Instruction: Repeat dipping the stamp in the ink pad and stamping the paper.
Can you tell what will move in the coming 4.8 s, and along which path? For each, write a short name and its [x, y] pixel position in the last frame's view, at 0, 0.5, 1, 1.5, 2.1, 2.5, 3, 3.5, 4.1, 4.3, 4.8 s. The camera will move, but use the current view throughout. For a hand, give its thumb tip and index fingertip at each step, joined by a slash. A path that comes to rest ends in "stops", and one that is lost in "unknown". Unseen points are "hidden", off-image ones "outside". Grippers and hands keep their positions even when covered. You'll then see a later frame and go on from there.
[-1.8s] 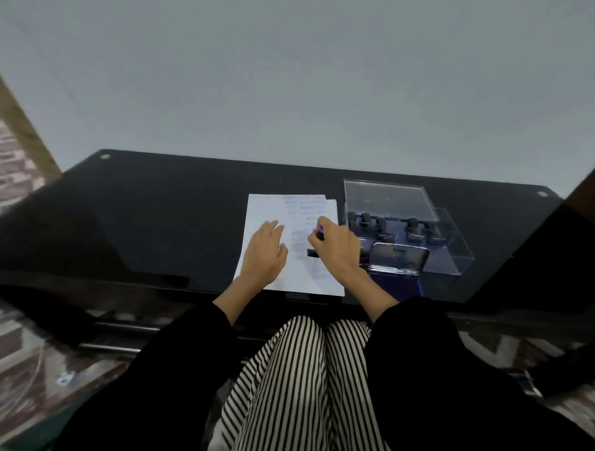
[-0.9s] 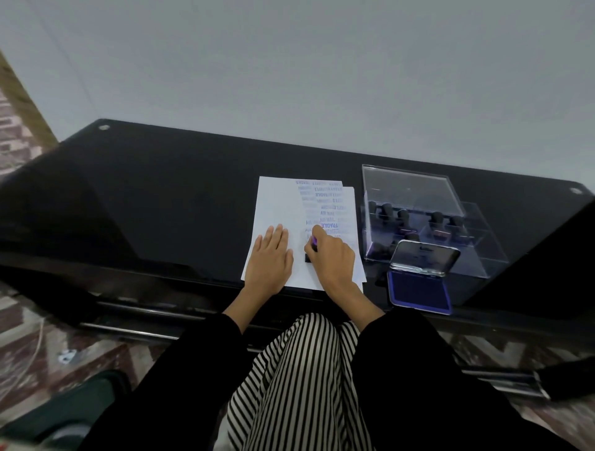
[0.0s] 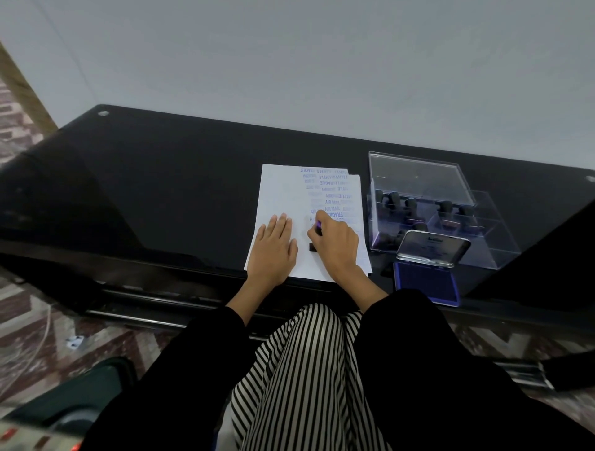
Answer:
black rubber stamp with purple top: [317, 237] [318, 240] [317, 239] [317, 237] [360, 231] [389, 246] [426, 193] [399, 208] [399, 209] [396, 212] [395, 214]
left hand: [292, 237]/[287, 213] [291, 236]/[286, 213] [291, 237]/[285, 213] [291, 236]/[285, 213] [288, 238]/[287, 220] [301, 238]/[308, 218] [389, 207]/[391, 191] [383, 211]/[381, 189] stops
right hand: [319, 224]/[323, 229] [321, 228]/[324, 233] [319, 225]/[324, 230] [319, 222]/[323, 227] [357, 218]/[364, 226] [379, 231]/[390, 243] [419, 181]/[430, 181] [392, 203]/[406, 196] [395, 198]/[408, 198] [389, 202]/[400, 201] [389, 201]/[396, 201]

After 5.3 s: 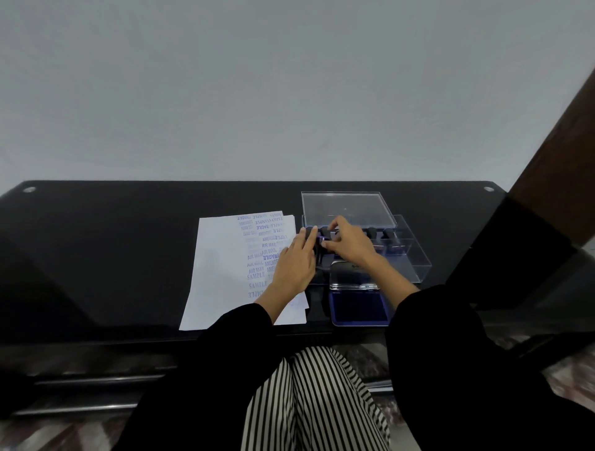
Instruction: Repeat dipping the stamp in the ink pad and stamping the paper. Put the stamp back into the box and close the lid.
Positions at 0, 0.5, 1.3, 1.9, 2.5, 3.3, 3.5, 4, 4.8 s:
black rubber stamp with purple top: [322, 247] [323, 250] [321, 246] [329, 251] [333, 251] [321, 253] [323, 250] [324, 256] [332, 258]
left hand: [312, 247]/[312, 223] [312, 249]/[310, 225] [311, 249]/[308, 226] [311, 249]/[307, 225] [311, 248]/[307, 225] [314, 249]/[307, 225] [315, 244]/[309, 226] [315, 246]/[309, 228] [346, 279]/[356, 263]
right hand: [322, 242]/[330, 233] [323, 259]/[324, 261] [334, 262]/[330, 263] [356, 258]/[358, 245] [336, 254]/[352, 248] [315, 274]/[319, 265] [314, 259]/[315, 254] [315, 250]/[328, 257] [374, 276]/[362, 267]

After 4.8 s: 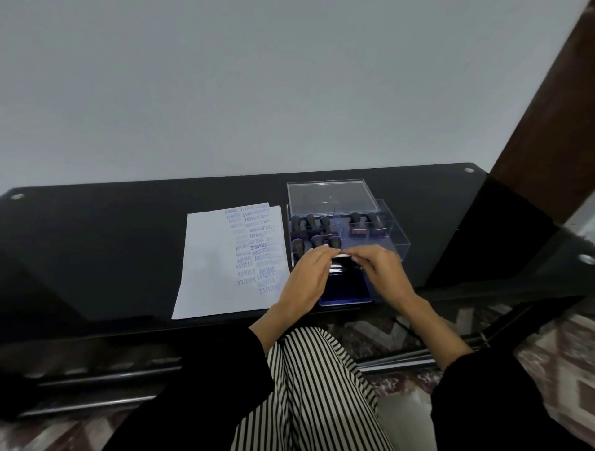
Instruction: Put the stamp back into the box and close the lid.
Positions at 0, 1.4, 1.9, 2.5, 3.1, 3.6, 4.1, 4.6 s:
Artline ink pad with hinged lid: [344, 278] [347, 286] [398, 227] [375, 233] [375, 241] stops
left hand: [328, 261]/[337, 246] [330, 310]/[348, 291] [384, 237]/[392, 222] [364, 237]/[375, 226] [364, 245]/[371, 234] [365, 253]/[371, 236] [370, 232]/[371, 230] [304, 187]/[299, 183]
right hand: [354, 257]/[343, 249] [367, 307]/[361, 293] [416, 237]/[409, 221] [396, 239]/[384, 224] [392, 243]/[381, 236] [392, 248]/[380, 240] [382, 237]/[378, 235] [368, 183]/[369, 185]

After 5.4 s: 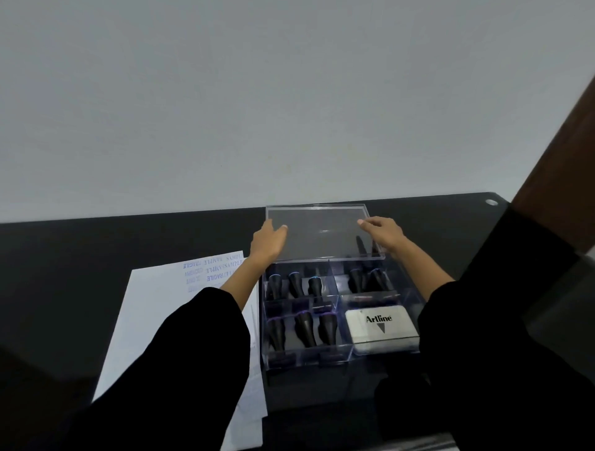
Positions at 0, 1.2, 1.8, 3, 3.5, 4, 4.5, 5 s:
clear plastic box lid: [322, 232] [352, 302] [351, 313] [339, 295] [315, 239] [303, 208] [301, 200] [298, 199]
clear plastic compartment box: [339, 313] [339, 313] [339, 313] [335, 309] [317, 259] [306, 227] [305, 220] [304, 218]
left hand: [283, 226]/[270, 218] [287, 274]/[280, 279] [286, 290]/[280, 296] [271, 316]/[256, 277] [263, 263]/[249, 235] [260, 229]/[249, 206] [260, 220]/[250, 201] [256, 218]/[252, 200]
right hand: [357, 220]/[360, 222] [412, 270]/[410, 262] [410, 287]/[410, 277] [416, 300]/[416, 271] [380, 249]/[382, 228] [362, 219]/[363, 201] [358, 213]/[356, 196] [356, 209]/[369, 199]

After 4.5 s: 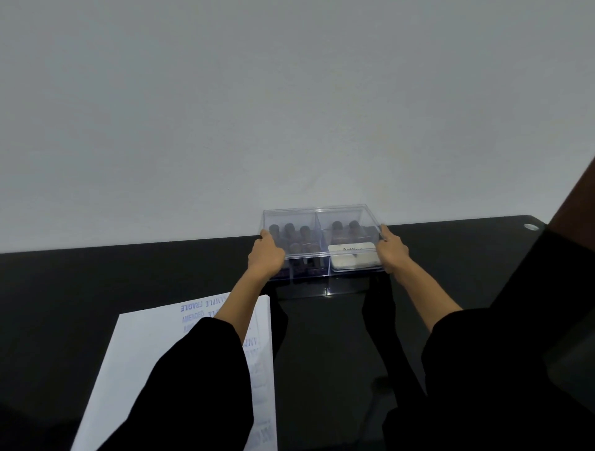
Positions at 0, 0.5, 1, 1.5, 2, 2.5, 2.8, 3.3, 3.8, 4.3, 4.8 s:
stack of stamped white paper: [163, 349] [163, 349] [163, 349] [204, 379] [211, 390] [201, 381] [191, 335] [189, 276] [212, 278] [199, 266] [226, 286]
left hand: [272, 251]/[260, 228] [268, 249]/[262, 228] [183, 324]/[195, 307] outside/[67, 445] outside outside/[86, 422] outside/[31, 422] [49, 380]/[61, 338] [116, 426]/[120, 398] [93, 341]/[96, 324] [152, 324]/[152, 320]
right hand: [385, 242]/[381, 222] [383, 238]/[397, 226] [297, 348]/[299, 315] outside/[266, 439] outside/[270, 442] outside/[285, 394] [231, 431]/[254, 390] [220, 352]/[231, 302] [258, 418]/[256, 368] [240, 316]/[237, 301] [261, 316]/[262, 303]

